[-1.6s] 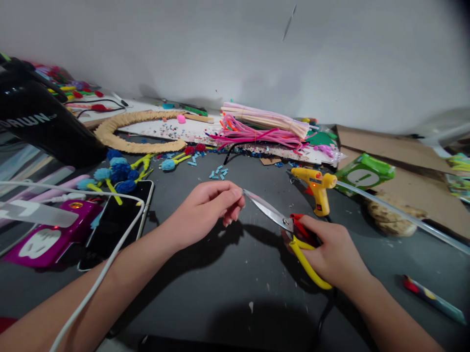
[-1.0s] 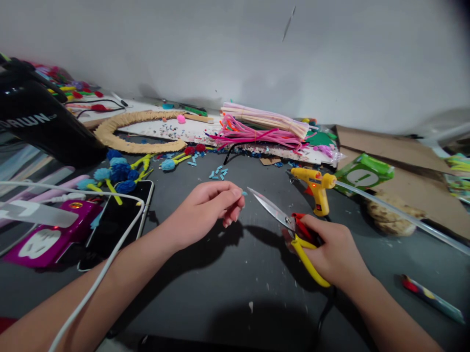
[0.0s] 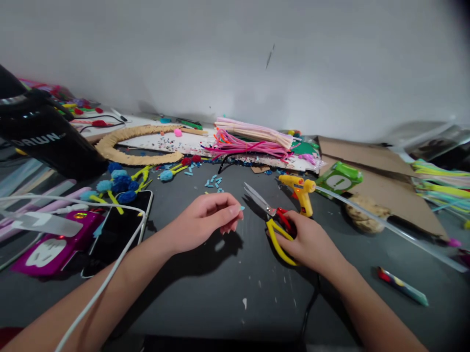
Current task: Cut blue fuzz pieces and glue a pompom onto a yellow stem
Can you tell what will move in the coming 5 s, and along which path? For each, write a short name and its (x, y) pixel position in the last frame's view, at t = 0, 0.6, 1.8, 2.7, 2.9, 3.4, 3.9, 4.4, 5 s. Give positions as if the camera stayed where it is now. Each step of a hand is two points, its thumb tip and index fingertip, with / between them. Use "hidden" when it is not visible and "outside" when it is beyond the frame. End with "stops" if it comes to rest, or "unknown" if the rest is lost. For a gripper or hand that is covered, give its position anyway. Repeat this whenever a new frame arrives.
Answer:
small blue fuzz piece: (242, 208) (249, 221) (252, 223) (252, 229) (252, 228) (258, 215) stops
light blue pompom on yellow stem: hidden (210, 201) (210, 201) (210, 201) (210, 201) (226, 208) (226, 194) (235, 190) (252, 207)
left hand: (242, 208)/(239, 219) (246, 219)/(240, 230) (245, 223)/(246, 224) (249, 230)/(246, 234) (245, 224)/(243, 230) (219, 209)/(229, 201) (217, 192)/(219, 191) (227, 192)/(225, 199) (246, 210)/(240, 218)
right hand: (274, 231)/(283, 228) (254, 229)/(245, 222) (254, 224)/(251, 227) (254, 228)/(254, 232) (256, 222)/(255, 227) (259, 213)/(260, 217) (259, 212)/(261, 218) (259, 211)/(260, 217) (266, 215)/(263, 216)

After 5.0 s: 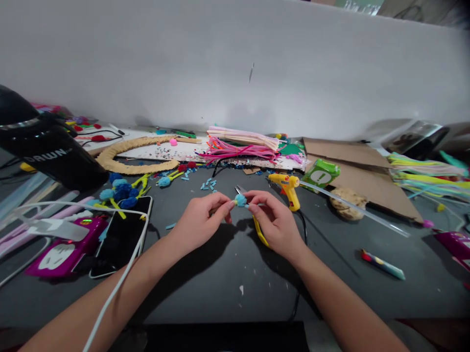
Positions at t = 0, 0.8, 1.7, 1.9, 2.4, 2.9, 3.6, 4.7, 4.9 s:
small blue fuzz piece: (247, 206) hidden (235, 226) stops
light blue pompom on yellow stem: (239, 200) (235, 195) (220, 196) (216, 196) (217, 203) stops
yellow hot glue gun: (287, 185) (287, 185) (288, 180) (285, 184) (266, 205) stops
left hand: (235, 205)/(232, 214) (230, 198)/(228, 203) (220, 187)/(215, 199) (218, 186)/(213, 198) (221, 191)/(214, 203) (223, 193)/(216, 203) stops
right hand: (253, 208)/(251, 209) (238, 227)/(239, 229) (281, 190)/(283, 191) (275, 192)/(273, 198) (254, 215)/(256, 219) (253, 219)/(252, 220) stops

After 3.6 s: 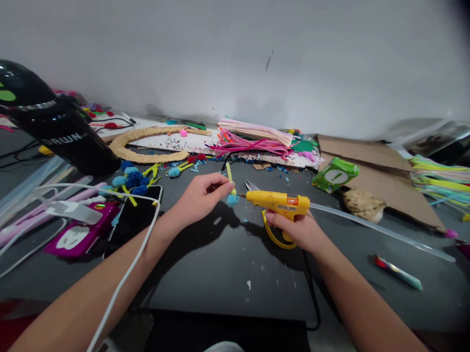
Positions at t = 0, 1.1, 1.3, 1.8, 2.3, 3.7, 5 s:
small blue fuzz piece: (245, 221) (245, 221) (245, 221) (245, 221) (245, 221) hidden (255, 208)
light blue pompom on yellow stem: (232, 198) (232, 196) (231, 195) (230, 191) (230, 192) (227, 186) (240, 203)
yellow hot glue gun: (281, 203) (280, 204) (280, 204) (295, 186) (297, 184) stops
left hand: (236, 187)/(230, 195) (236, 185)/(230, 195) (236, 184)/(230, 194) (231, 180)/(228, 189) (233, 181)/(229, 190) (231, 177)/(228, 186) (243, 193)/(239, 201)
right hand: (266, 216)/(264, 216) (266, 217)/(263, 217) (265, 216)/(262, 215) (283, 193)/(282, 192) (285, 200)/(295, 198) (251, 212)/(250, 214) (259, 213)/(260, 215)

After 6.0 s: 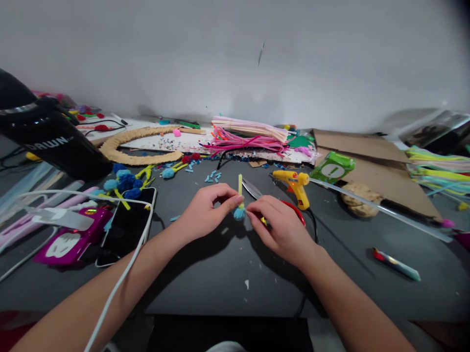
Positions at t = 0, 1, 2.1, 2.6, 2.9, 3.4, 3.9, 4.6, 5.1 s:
light blue pompom on yellow stem: (239, 209) (239, 209) (237, 204) (236, 201) (237, 201) (229, 184) (236, 191) (243, 200) (242, 203)
left hand: (242, 199)/(240, 206) (244, 198)/(240, 207) (241, 193)/(235, 201) (237, 187)/(233, 198) (237, 189)/(235, 198) (225, 180)/(227, 185) (232, 185)/(233, 192) (239, 191)/(237, 201) (239, 193)/(235, 202)
right hand: (253, 217)/(246, 216) (253, 217)/(245, 215) (252, 222)/(242, 209) (250, 223)/(240, 202) (254, 221)/(244, 202) (253, 213)/(258, 217) (254, 209)/(249, 214) (250, 211)/(249, 215) (249, 214)/(249, 218)

